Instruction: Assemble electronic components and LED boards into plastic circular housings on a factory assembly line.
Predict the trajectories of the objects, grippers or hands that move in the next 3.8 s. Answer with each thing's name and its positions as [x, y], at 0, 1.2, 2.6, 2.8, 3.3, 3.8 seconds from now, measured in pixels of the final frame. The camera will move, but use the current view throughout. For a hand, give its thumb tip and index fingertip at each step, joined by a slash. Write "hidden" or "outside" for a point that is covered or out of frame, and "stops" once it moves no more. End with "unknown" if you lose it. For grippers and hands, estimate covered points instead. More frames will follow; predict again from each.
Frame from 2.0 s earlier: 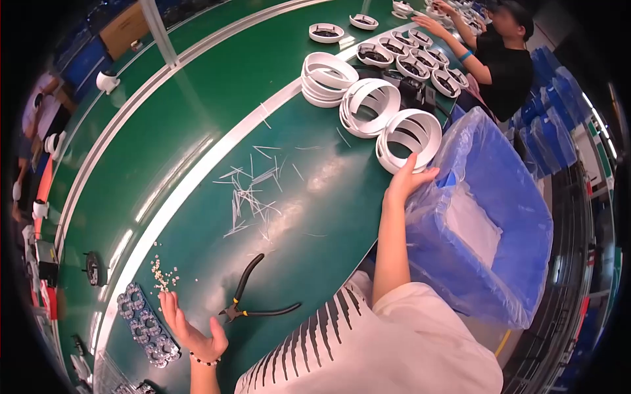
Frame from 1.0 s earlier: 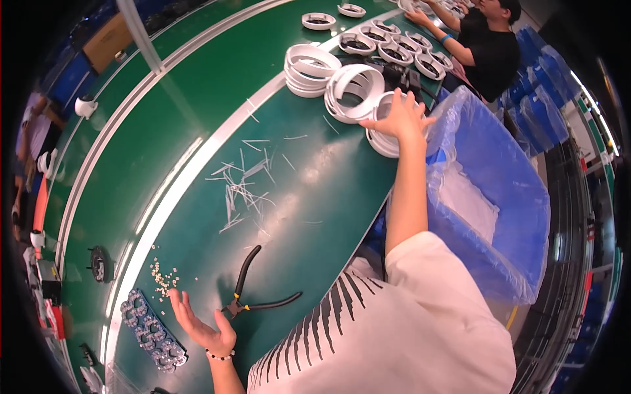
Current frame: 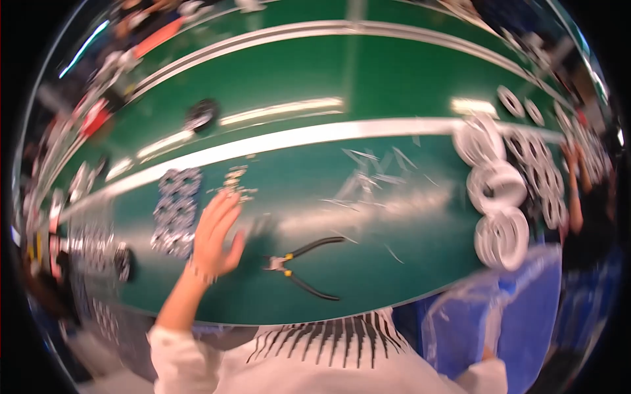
stack of white plastic rings: hidden [466, 156] [449, 152] stops
black disc with LED board: [201, 115] [116, 230] hidden [124, 233] stops
left hand: [235, 230]/[239, 205] [134, 241]/[125, 231] [172, 200]/[147, 177] [213, 201]/[197, 167] [234, 244]/[210, 216] [259, 254]/[247, 225]
right hand: [457, 273]/[456, 263] [481, 166]/[472, 158] [498, 308]/[509, 288] [481, 292]/[492, 275] [506, 222]/[521, 197] unknown

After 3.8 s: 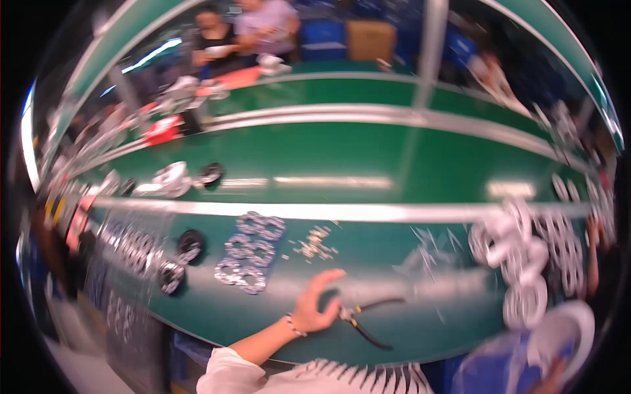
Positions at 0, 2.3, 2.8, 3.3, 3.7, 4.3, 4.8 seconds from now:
stack of white plastic rings: hidden hidden hidden [574, 351] [504, 343] [505, 320] [497, 314]
black disc with LED board: [210, 175] [210, 175] [210, 175] [210, 175] [210, 175] [286, 167] [298, 163]

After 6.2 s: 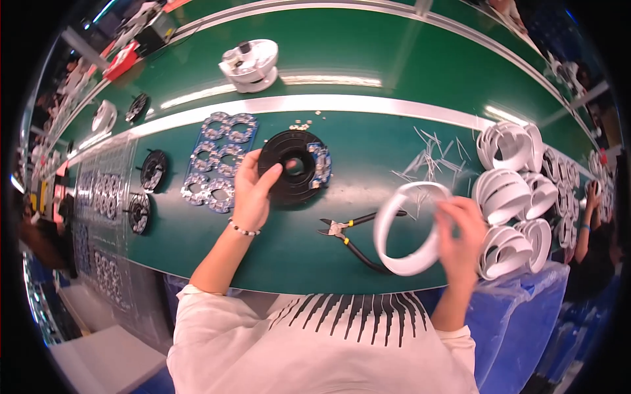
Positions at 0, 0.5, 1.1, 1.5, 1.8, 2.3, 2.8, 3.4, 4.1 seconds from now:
black and yellow cutting pliers: [352, 232] [352, 232] [352, 232] [352, 232] [352, 232] [352, 232] [352, 232] [352, 232] [456, 103]
black disc with LED board: [295, 166] [306, 160] [346, 162] [328, 152] [340, 156] [340, 152] [344, 119] [291, 66] [291, 66]
white plastic housing ring: [413, 229] [381, 218] [353, 162] [358, 151] [344, 158] [345, 152] [346, 121] [291, 67] [291, 67]
left hand: [278, 167]/[273, 150] [292, 166]/[283, 148] [301, 140]/[354, 134] [291, 118]/[341, 114] [294, 119]/[344, 116] [307, 127]/[344, 119] [304, 97]/[334, 98] [255, 52]/[248, 52] [400, 53]/[411, 50]
right hand: [445, 217]/[448, 207] [364, 250]/[395, 182] [336, 207]/[398, 118] [343, 200]/[397, 101] [327, 201]/[373, 112] [320, 196]/[370, 110] [343, 184]/[386, 110] [400, 248]/[394, 212] [449, 129]/[461, 112]

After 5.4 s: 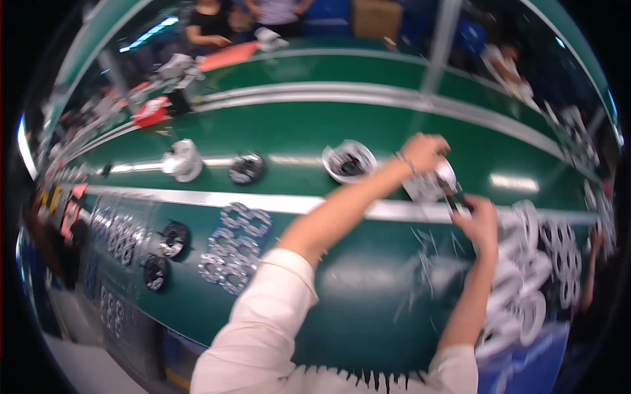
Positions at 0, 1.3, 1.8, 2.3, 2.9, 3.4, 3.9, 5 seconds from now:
black and yellow cutting pliers: [453, 198] [524, 196] [388, 308] [366, 316] [349, 325] stops
black disc with LED board: [246, 167] [246, 167] [288, 169] [342, 189] [322, 230] [284, 201] [284, 196] [348, 262]
white plastic housing ring: hidden hidden hidden hidden [499, 336] [385, 326] [364, 324] [344, 268]
left hand: [442, 161]/[445, 150] [468, 188]/[468, 182] [287, 158]/[277, 148] [314, 178]/[320, 172] [315, 223]/[319, 210] [291, 214]/[280, 188] [289, 216]/[273, 183] [323, 228]/[360, 231]
right hand: [454, 215]/[464, 205] [505, 224]/[522, 210] [389, 345]/[404, 304] [363, 346]/[381, 313] [514, 333]/[524, 322] [407, 309]/[416, 301] [355, 353]/[379, 297] [331, 301]/[379, 229]

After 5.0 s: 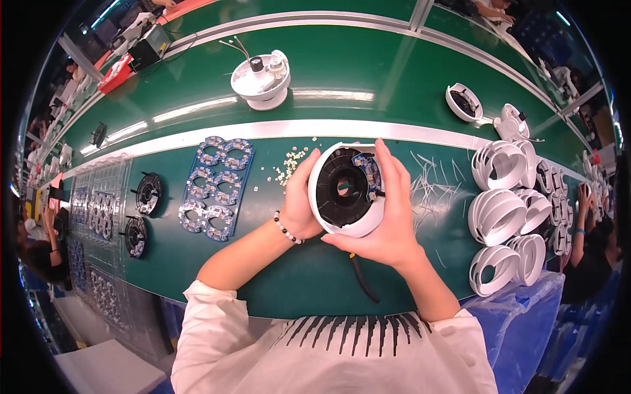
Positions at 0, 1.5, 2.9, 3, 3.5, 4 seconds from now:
black and yellow cutting pliers: [359, 264] [382, 236] [369, 33] outside [390, 270] [378, 275]
black disc with LED board: [346, 186] [379, 86] [421, 96] stops
white plastic housing ring: [348, 191] [382, 84] [436, 97] stops
left hand: [314, 148]/[357, 149] [382, 96]/[372, 84] [326, 55]/[327, 55] [366, 68]/[367, 69] [357, 151]/[369, 132] [158, 181]/[156, 170]
right hand: [332, 234]/[385, 143] [401, 260]/[401, 226] [396, 37]/[381, 27] [421, 19]/outside [384, 283]/[399, 258] [516, 270]/[525, 251]

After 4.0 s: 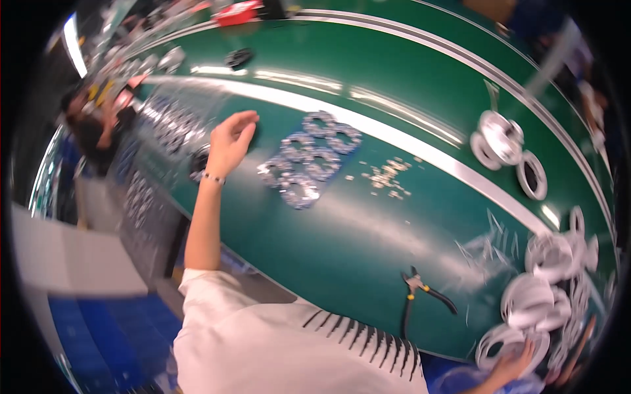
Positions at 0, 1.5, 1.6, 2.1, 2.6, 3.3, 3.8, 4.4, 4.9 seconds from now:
black disc with LED board: [196, 173] [415, 173] [440, 199] [436, 238] [438, 236] [446, 238] [468, 223] [502, 161] [502, 161]
white plastic housing ring: [509, 348] [449, 287] [472, 269] [451, 245] [457, 247] [448, 239] [469, 223] [502, 162] [502, 162]
left hand: [250, 127]/[252, 116] [398, 181]/[402, 146] [424, 212]/[429, 169] [433, 190]/[455, 216] [435, 189]/[462, 213] [433, 209]/[458, 215] [466, 178]/[473, 191] [450, 111]/[445, 104] [252, 91]/[251, 79]
right hand: [515, 351]/[532, 337] [415, 305]/[482, 267] [434, 291]/[504, 253] [408, 272]/[490, 226] [415, 278]/[493, 222] [407, 263]/[486, 217] [474, 295]/[528, 282] [503, 327]/[509, 323] [522, 338]/[526, 337]

